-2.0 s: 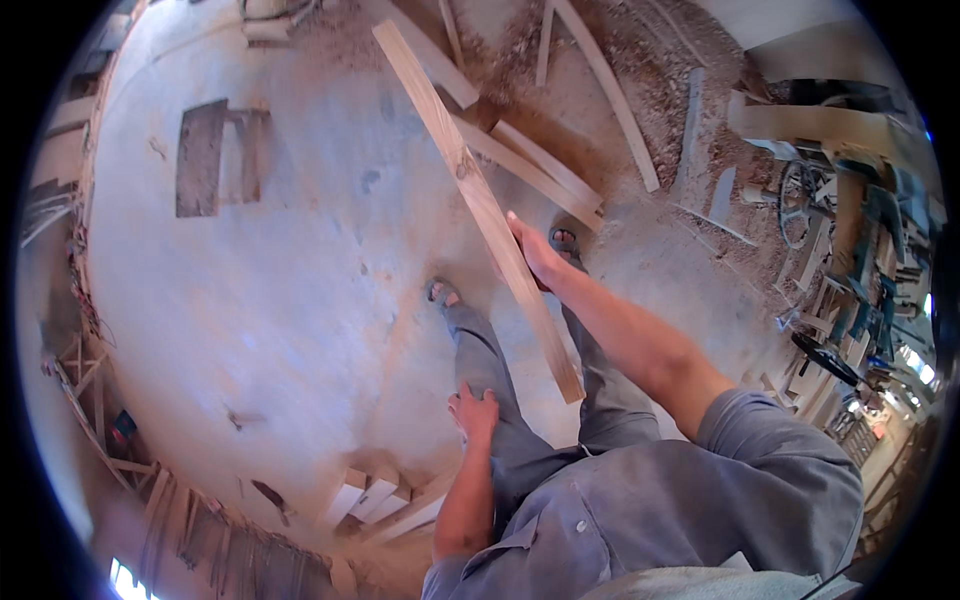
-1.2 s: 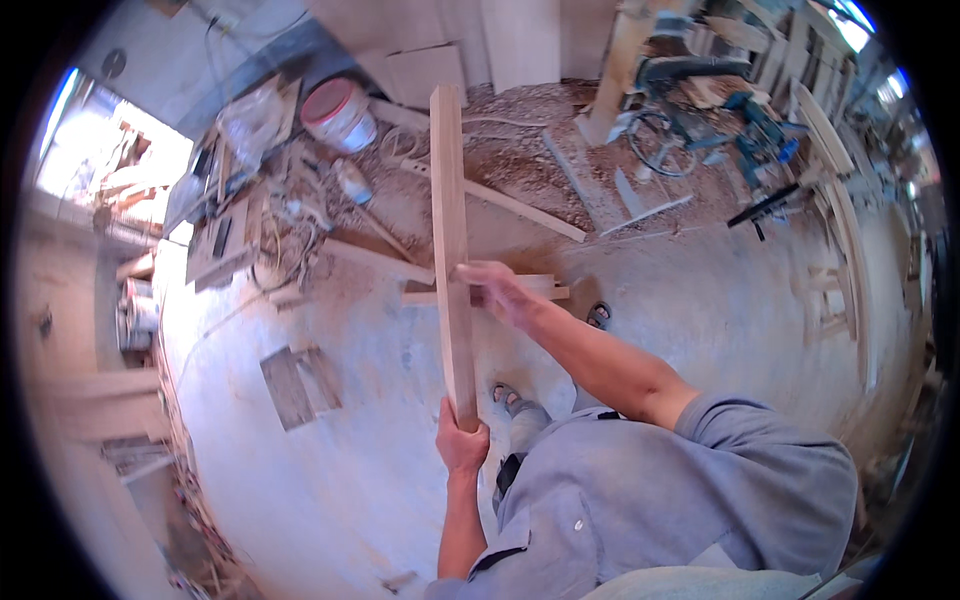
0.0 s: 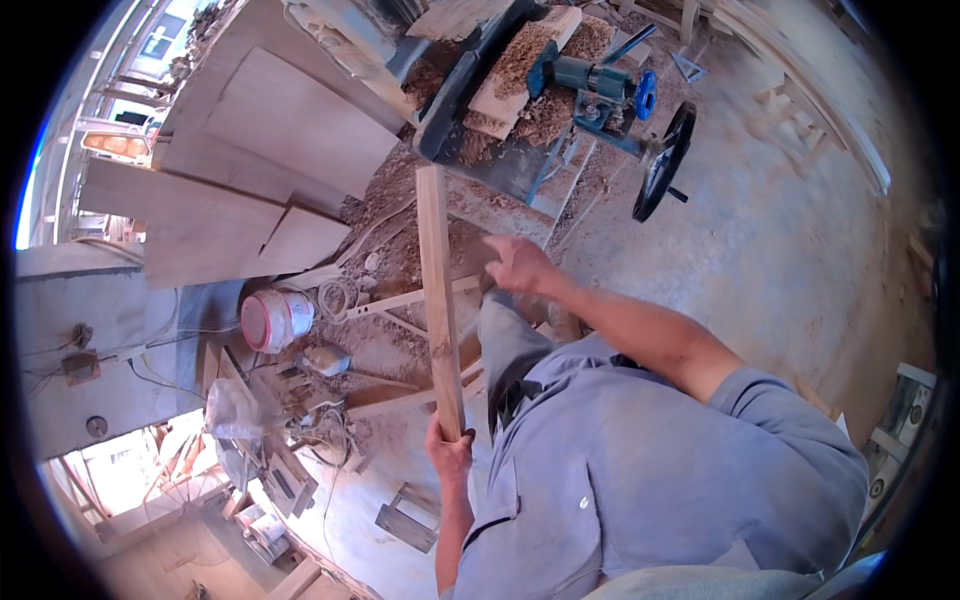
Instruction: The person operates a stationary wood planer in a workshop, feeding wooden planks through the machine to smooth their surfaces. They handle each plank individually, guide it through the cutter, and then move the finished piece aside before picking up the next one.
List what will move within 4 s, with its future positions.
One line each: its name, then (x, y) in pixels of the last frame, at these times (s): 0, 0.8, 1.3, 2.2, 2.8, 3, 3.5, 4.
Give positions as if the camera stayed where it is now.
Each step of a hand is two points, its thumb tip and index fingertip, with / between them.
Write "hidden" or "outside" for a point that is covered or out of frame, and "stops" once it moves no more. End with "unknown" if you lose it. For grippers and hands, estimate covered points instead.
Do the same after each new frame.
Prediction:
long wooden beam: (439, 300) (399, 260) (426, 273) (425, 196) (446, 149) (434, 181) (458, 125) (451, 136)
left hand: (470, 433)/(446, 410) (387, 398)/(372, 377) (409, 398)/(392, 380) (386, 325)/(373, 301) (415, 250)/(399, 229) (403, 294)/(385, 266) (432, 206)/(416, 188) (423, 223)/(408, 203)
right hand: (486, 268)/(486, 245) (475, 163)/(467, 144) (495, 159)/(480, 148) (550, 244)/(544, 225) (550, 276)/(547, 258) (566, 285)/(565, 268) (559, 220)/(556, 207) (681, 67)/(682, 66)

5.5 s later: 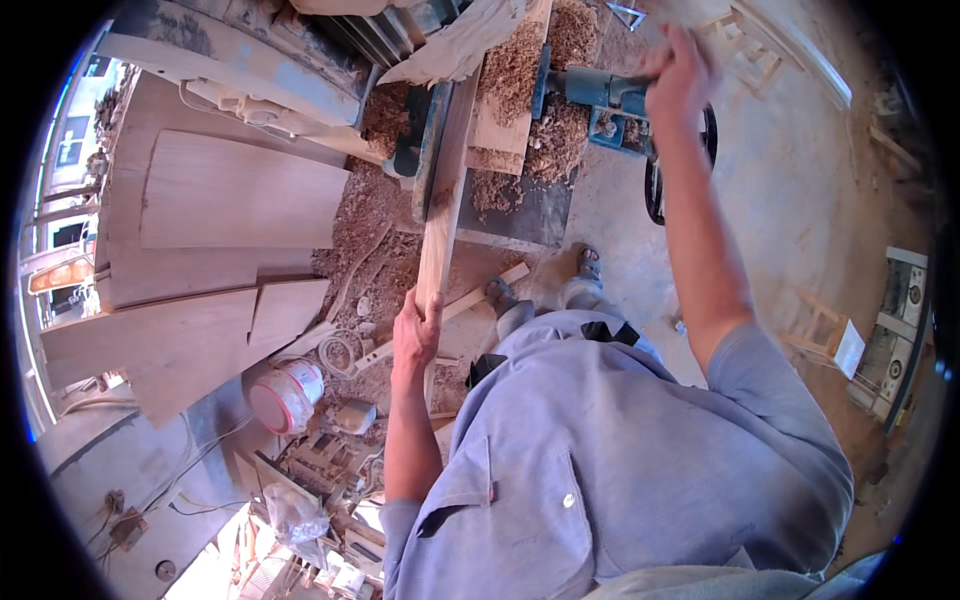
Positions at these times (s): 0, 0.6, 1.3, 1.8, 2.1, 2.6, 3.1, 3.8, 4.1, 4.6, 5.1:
long wooden beam: (444, 210) (452, 189) (447, 204) (445, 199) (445, 199) (445, 199) (445, 199) (429, 218) (433, 219) (437, 251) (431, 235)
flat sawdust-covered board: (507, 90) (507, 90) (507, 90) (507, 90) (507, 90) (506, 83) (513, 113) (526, 165) stops
short dark clamp lever: (638, 78) (632, 102) (632, 115) (641, 122) (633, 102) (629, 83) (625, 68) (641, 53) (644, 50) (641, 56) (640, 58)
left hand: (439, 294)/(424, 290) (444, 281)/(427, 277) (469, 302)/(438, 288) (658, 217)/(625, 181) (696, 146)/(688, 128) (663, 53)/(669, 66) (659, 12)/(653, 20) (434, 295)/(401, 279) (434, 313)/(420, 299) (430, 350)/(416, 337) (428, 324)/(398, 298)
right hand: (668, 27)/(657, 34) (657, 98)/(646, 106) (617, 116)/(618, 120) (662, 155)/(649, 132) (683, 76)/(670, 67) (561, 6)/outside (548, 29)/(525, 27) outside/(637, 11) outside/(643, 2) (655, 2)/(644, 7) (652, 3)/(642, 9)

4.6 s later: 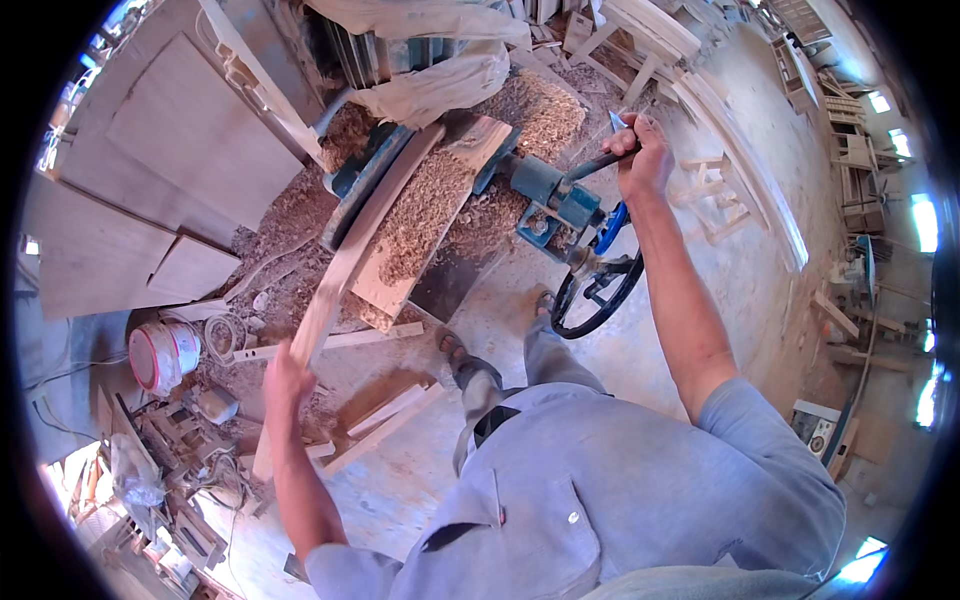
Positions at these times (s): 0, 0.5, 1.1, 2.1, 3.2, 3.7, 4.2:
long wooden beam: (338, 277) (335, 260) (340, 254) (334, 275) stops
short dark clamp lever: (600, 162) (594, 163) (549, 222) (517, 298) stops
large black handwheel: (598, 285) (598, 285) (598, 285) (598, 285) (597, 273) (597, 259) (596, 261)
left hand: (297, 369)/(289, 352) (303, 344)/(286, 307) (326, 317)/(298, 276) (487, 365)/(471, 357) (564, 311)/(550, 312) stops
right hand: (640, 117)/(627, 118) (636, 117)/(624, 120) (535, 235)/(541, 244) (507, 302)/(510, 300) (778, 34)/(761, 16) unknown

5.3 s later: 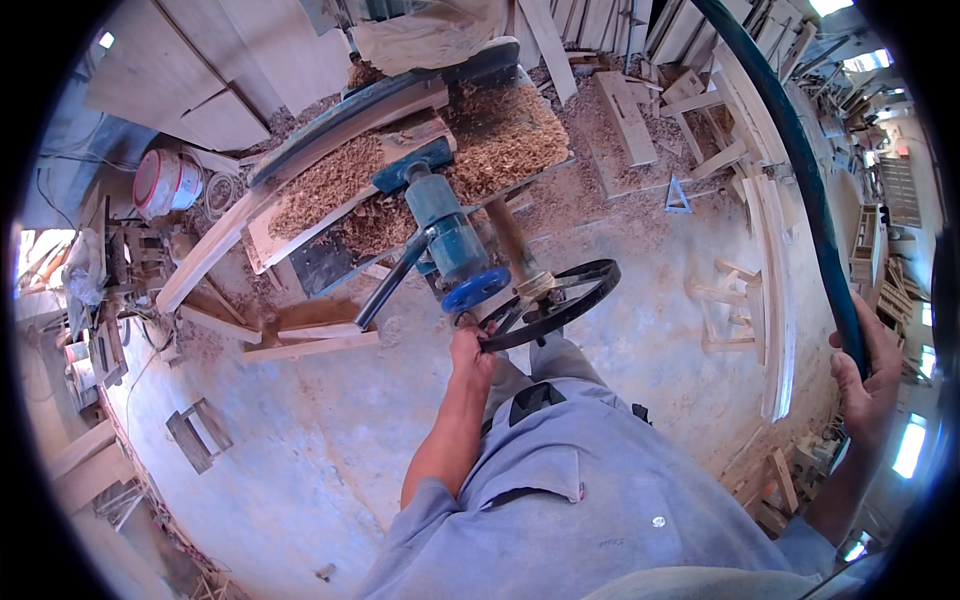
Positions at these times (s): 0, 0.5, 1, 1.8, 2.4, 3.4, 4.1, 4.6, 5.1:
long teal machine lever: (802, 165) (785, 151) (677, 145) (757, 149) (849, 168) (714, 163) (698, 159) hidden hidden
left hand: (483, 334)/(476, 317) (483, 335)/(475, 321) (483, 337)/(475, 318) (481, 328)/(476, 316) (481, 325)/(476, 321) (480, 325)/(476, 322) (479, 323)/(476, 311) (367, 303)/(350, 291) (313, 174)/(274, 166)
right hand: (844, 358)/(854, 296) (822, 365)/(833, 293) (700, 323)/(705, 293) unknown

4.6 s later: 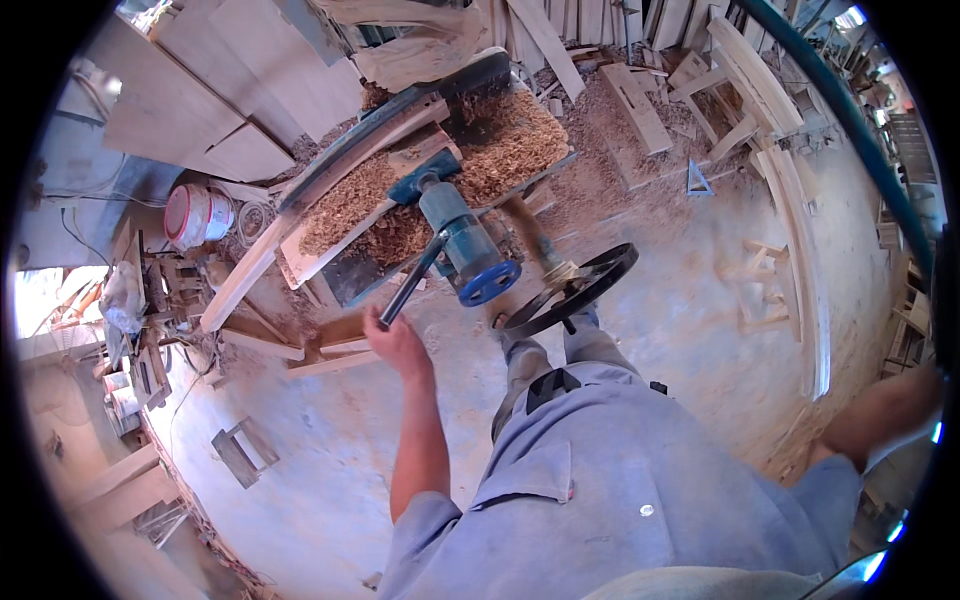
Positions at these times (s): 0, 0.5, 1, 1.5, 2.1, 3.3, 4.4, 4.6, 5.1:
long wooden beam: (297, 207) (290, 214) (320, 185) (342, 181) (340, 178) (351, 177) (296, 200) stops
left hand: (396, 310)/(379, 301) (332, 196)/(295, 193) (359, 151)/(333, 143) (367, 153)/(349, 149) (367, 152)/(350, 147) (368, 153)/(348, 145) (468, 377)/(476, 369) (519, 384)/(530, 374) (628, 225)/(634, 212)

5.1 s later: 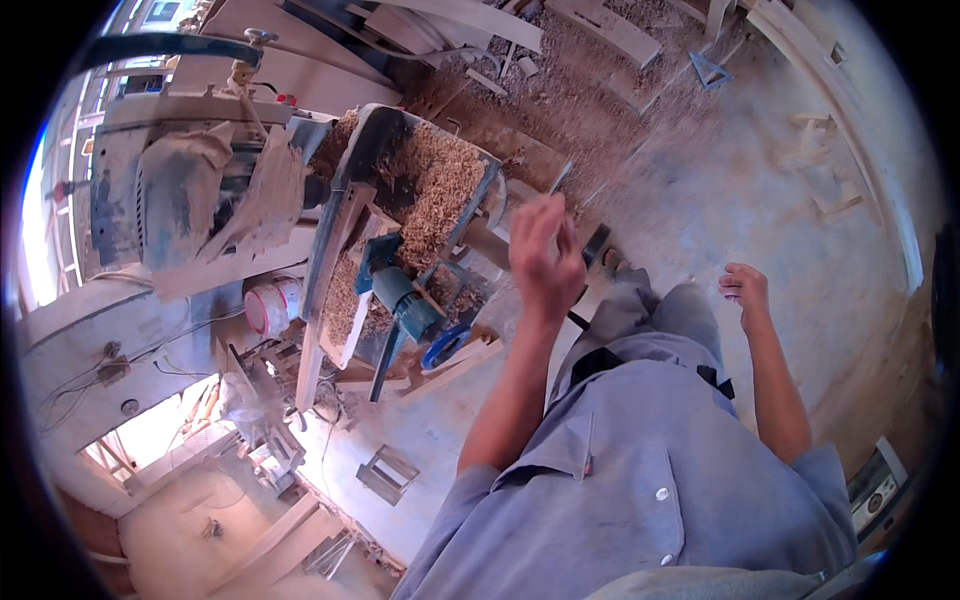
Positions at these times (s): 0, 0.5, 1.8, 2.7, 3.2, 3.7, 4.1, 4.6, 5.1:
small red locking handle: hidden (394, 80) (386, 114) (367, 107) (381, 96) stops
grey metal spoked handwheel: hidden (463, 167) (463, 167) (463, 167) (470, 181) (479, 201) (465, 179) (468, 186) (461, 179)
left hand: (562, 225)/(560, 209) (480, 144)/(461, 129) (480, 153)/(474, 145) (482, 157)/(475, 146) (484, 156)/(478, 146) (490, 160)/(484, 153) stops
right hand: (732, 267)/(722, 266) (566, 145)/(558, 155) (389, 126)/(388, 132) (371, 115)/(371, 112) (510, 186)/(514, 187) (507, 215)/(510, 216) (469, 170)/(472, 171) (486, 181)/(490, 185) (480, 168)/(486, 174)

